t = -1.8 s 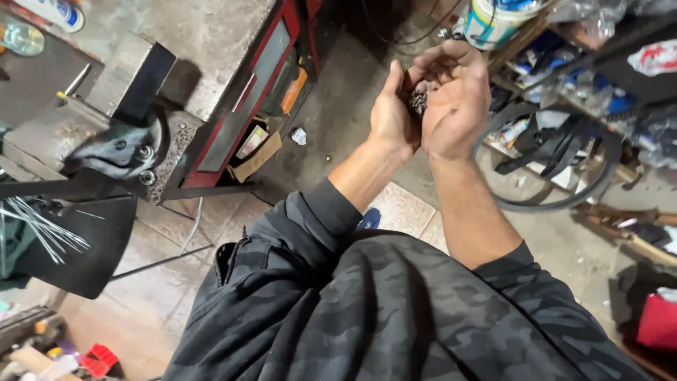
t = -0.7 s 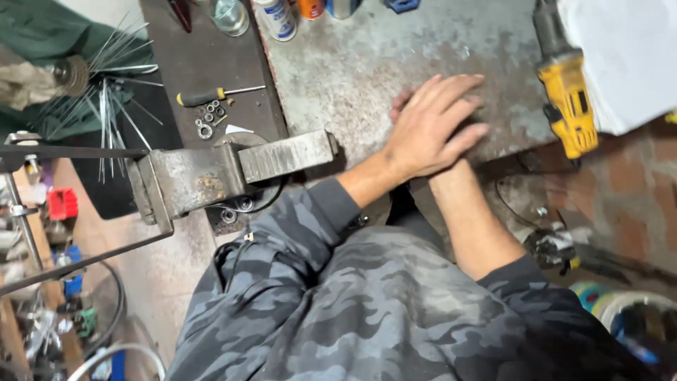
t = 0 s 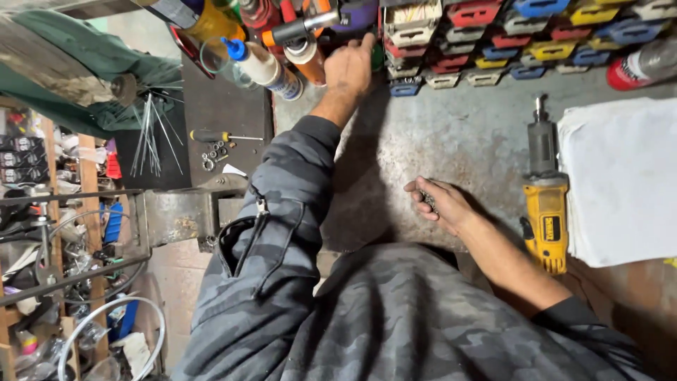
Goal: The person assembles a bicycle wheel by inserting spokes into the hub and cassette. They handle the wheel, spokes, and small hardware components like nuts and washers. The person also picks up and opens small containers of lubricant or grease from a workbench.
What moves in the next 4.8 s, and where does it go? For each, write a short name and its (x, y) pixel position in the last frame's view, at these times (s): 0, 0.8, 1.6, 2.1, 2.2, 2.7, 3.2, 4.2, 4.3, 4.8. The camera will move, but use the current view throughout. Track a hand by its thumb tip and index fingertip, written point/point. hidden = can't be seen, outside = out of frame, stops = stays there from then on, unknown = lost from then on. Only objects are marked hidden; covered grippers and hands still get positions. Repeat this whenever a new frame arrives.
small green and white grease jar: (377, 59) (395, 157) (403, 161) (433, 158) (431, 159) (404, 161) (408, 162) (420, 163) stops
green jar lid: (376, 53) (375, 158) (383, 167) (372, 170) (378, 173) (382, 169) (391, 168) (407, 166) (411, 166) (399, 164)
left hand: (365, 60)/(366, 41) (380, 180)/(376, 140) (395, 181)/(382, 142) (375, 179)/(376, 150) (382, 184)/(379, 151) (392, 183)/(376, 161) (390, 158)/(385, 168) (406, 189)/(391, 153) (410, 189)/(396, 153) (399, 177)/(382, 163)
right hand: (420, 180)/(409, 188) (421, 132)/(405, 171) (411, 161)/(403, 160) (465, 146)/(416, 163) (461, 146)/(411, 165) (410, 168)/(411, 170) (407, 169)/(409, 162) (409, 180)/(408, 164) (409, 177)/(408, 164) (406, 185)/(406, 168)

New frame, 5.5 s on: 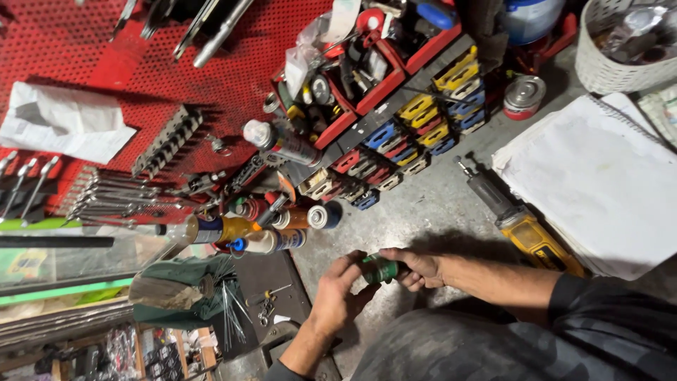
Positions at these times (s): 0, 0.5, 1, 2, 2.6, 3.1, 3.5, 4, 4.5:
small green and white grease jar: (386, 269) (336, 207) (328, 214) (312, 230) hidden hidden hidden hidden hidden
green jar lid: (370, 270) hidden hidden (308, 225) hidden hidden hidden hidden hidden
left hand: (371, 288)/(370, 264) (338, 218)/(322, 209) (331, 212)/(325, 206) (375, 306)/(383, 303) outside/(299, 373) outside outside outside outside
right hand: (386, 248)/(394, 272) (395, 238)/(399, 256) (412, 229)/(408, 240) (382, 265)/(390, 282) outside outside outside outside outside

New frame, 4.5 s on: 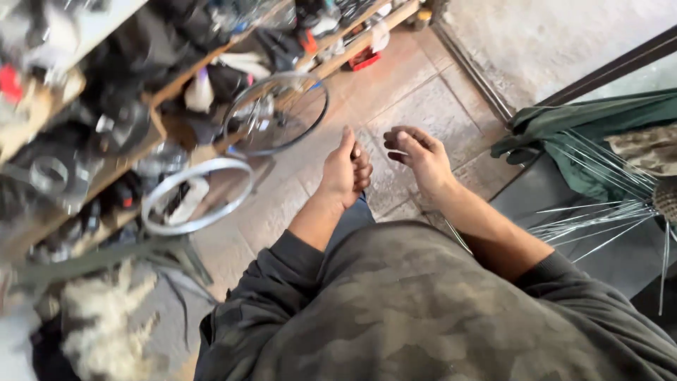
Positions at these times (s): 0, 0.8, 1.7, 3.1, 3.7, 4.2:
yellow jar lid: hidden hidden hidden (414, 19) outside outside
left hand: (345, 122)/(352, 153) outside outside (422, 23)/(413, 29) outside outside
right hand: (401, 130)/(395, 125) outside outside outside outside outside

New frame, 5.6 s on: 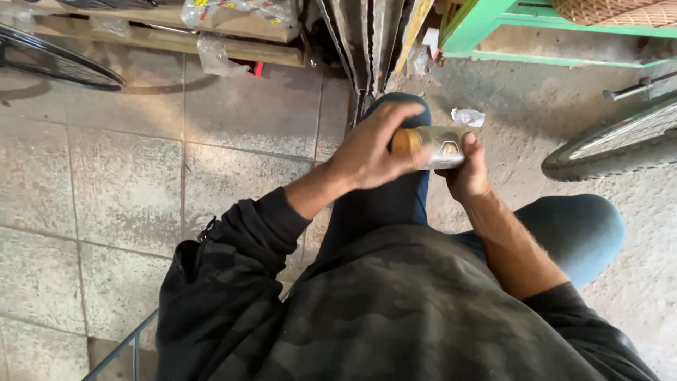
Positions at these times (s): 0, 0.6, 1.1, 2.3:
clear glass jar with label: (439, 147) (434, 150) (439, 143) (369, 117)
yellow jar lid: (405, 146) (396, 153) (390, 129) (342, 125)
left hand: (425, 150)/(421, 114) (405, 124)/(396, 144) (406, 146)/(398, 136) (379, 136)/(361, 100)
right hand: (472, 123)/(444, 134) (467, 136)/(443, 142) (490, 130)/(458, 129) (473, 117)/(441, 135)

